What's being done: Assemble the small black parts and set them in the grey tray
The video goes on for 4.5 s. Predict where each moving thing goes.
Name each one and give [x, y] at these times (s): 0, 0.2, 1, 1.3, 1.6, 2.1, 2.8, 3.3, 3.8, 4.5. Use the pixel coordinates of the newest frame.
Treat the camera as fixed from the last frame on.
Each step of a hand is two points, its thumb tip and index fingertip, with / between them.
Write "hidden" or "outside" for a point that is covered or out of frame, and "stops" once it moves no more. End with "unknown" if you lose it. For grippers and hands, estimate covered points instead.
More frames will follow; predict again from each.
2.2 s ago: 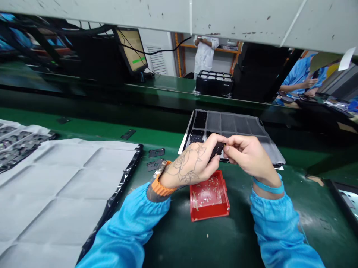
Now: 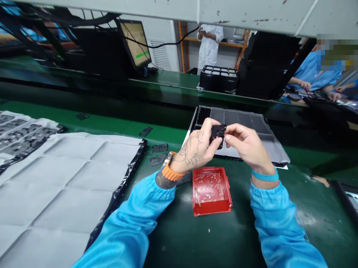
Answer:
small black plastic plate: [218, 134] [223, 129] [240, 130] [236, 132] [239, 132] [241, 131] [240, 131] [236, 134] [228, 138] [215, 142]
left hand: [221, 140]/[221, 130] [214, 136]/[214, 119] [214, 141]/[213, 135] [214, 140]/[214, 135] [214, 140]/[214, 136] [216, 138]/[216, 134] [216, 139]/[216, 135] [216, 139]/[215, 134] [215, 143]/[214, 135] [211, 133]/[211, 130]
right hand: [223, 137]/[224, 139] [227, 128]/[225, 129] [241, 130]/[237, 131] [235, 131]/[233, 133] [239, 130]/[235, 132] [240, 130]/[236, 131] [239, 130]/[235, 132] [235, 131]/[232, 133] [227, 135]/[226, 137] [214, 139]/[215, 138]

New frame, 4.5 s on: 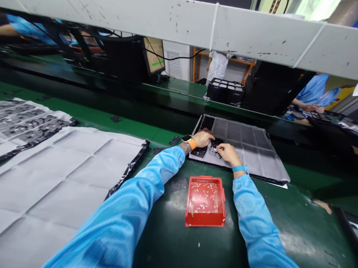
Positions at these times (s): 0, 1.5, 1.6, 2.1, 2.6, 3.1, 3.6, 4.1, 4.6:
small black plastic plate with gold dots: [214, 141] [204, 138] [207, 139] [214, 142] [209, 149] [208, 153] [209, 153] [197, 137] [210, 150]
left hand: [212, 142]/[213, 139] [205, 142]/[203, 143] [207, 143]/[204, 143] [216, 147]/[215, 142] [219, 149]/[222, 147] [219, 152]/[224, 147] [219, 153]/[224, 149] [203, 139]/[205, 136] [214, 149]/[217, 147]
right hand: [214, 149]/[216, 148] [219, 145]/[218, 148] [220, 141]/[218, 144] [220, 144]/[222, 139] [224, 148]/[217, 147] [225, 154]/[216, 153] [225, 154]/[218, 155] [214, 179]/[213, 185] [219, 177]/[220, 183]

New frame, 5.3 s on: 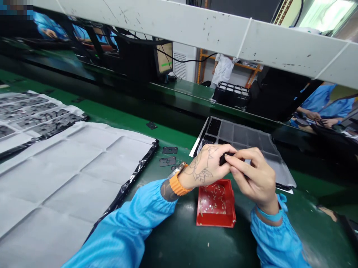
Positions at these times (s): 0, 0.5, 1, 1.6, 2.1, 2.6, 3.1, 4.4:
small black plastic plate with gold dots: [226, 159] [228, 159] [229, 162] [227, 162] [227, 163] [217, 148] [225, 149] [236, 157]
left hand: [230, 160]/[238, 158] [232, 161]/[236, 160] [228, 164]/[239, 161] [225, 167]/[235, 164] [225, 168]/[233, 166] [223, 149]/[221, 145] [231, 150]/[230, 146] [237, 149]/[238, 151]
right hand: [233, 166]/[225, 159] [232, 166]/[226, 156] [234, 171]/[226, 163] [233, 170]/[222, 162] [231, 170]/[222, 170] [236, 170]/[238, 174] [231, 168]/[232, 169] [243, 155]/[240, 150]

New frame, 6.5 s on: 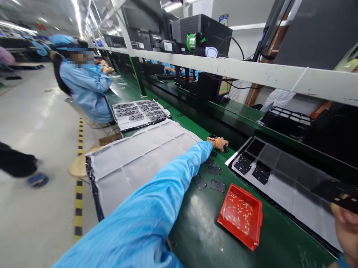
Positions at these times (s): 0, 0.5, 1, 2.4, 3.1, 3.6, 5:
small black plastic plate with gold dots: hidden hidden [301, 185] [281, 172] [286, 175] [284, 181] [285, 177]
small black plastic plate: [225, 149] [224, 140] [195, 162] [196, 165] stops
left hand: [225, 150]/[226, 146] [223, 146]/[223, 143] [193, 164]/[196, 162] [282, 160]/[279, 163] [297, 173]/[296, 184] [294, 185]/[286, 189] [297, 181]/[289, 184]

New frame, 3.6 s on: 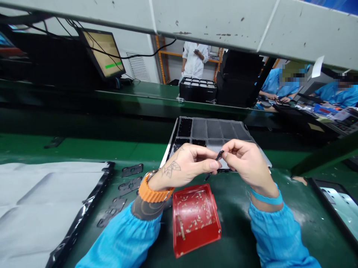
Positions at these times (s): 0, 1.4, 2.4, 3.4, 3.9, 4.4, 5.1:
small black plastic plate with gold dots: [215, 162] [214, 159] [209, 150] [212, 150] [206, 147] [208, 150] [205, 145]
left hand: [223, 166]/[221, 169] [224, 162]/[220, 162] [213, 145]/[216, 138] [217, 151]/[218, 132] [209, 145]/[213, 128] [209, 149]/[215, 130] [208, 143]/[207, 126]
right hand: [220, 153]/[222, 156] [220, 152]/[216, 156] [219, 153]/[215, 153] [215, 161]/[220, 168] [214, 156]/[215, 165] [213, 161]/[217, 169] [215, 154]/[214, 158]

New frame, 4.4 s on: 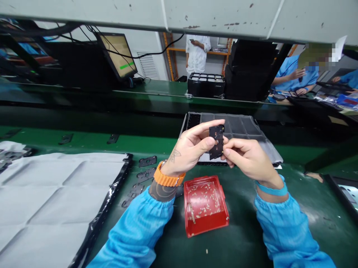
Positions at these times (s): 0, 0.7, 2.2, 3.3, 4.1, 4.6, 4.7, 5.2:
small black plastic plate with gold dots: [216, 141] [213, 137] [224, 143] [220, 142] [209, 155] stops
left hand: [216, 139]/[223, 122] [216, 134]/[214, 119] [222, 138]/[222, 139] [218, 137]/[216, 138] [192, 122]/[194, 119] [189, 121]/[191, 118] [187, 120]/[189, 117] [167, 114]/[169, 110]
right hand: [221, 152]/[224, 160] [222, 145]/[221, 150] [235, 136]/[232, 139] [227, 137]/[228, 138] [214, 153]/[211, 152] [208, 157]/[205, 152] [209, 157]/[205, 153] [207, 156]/[209, 154]

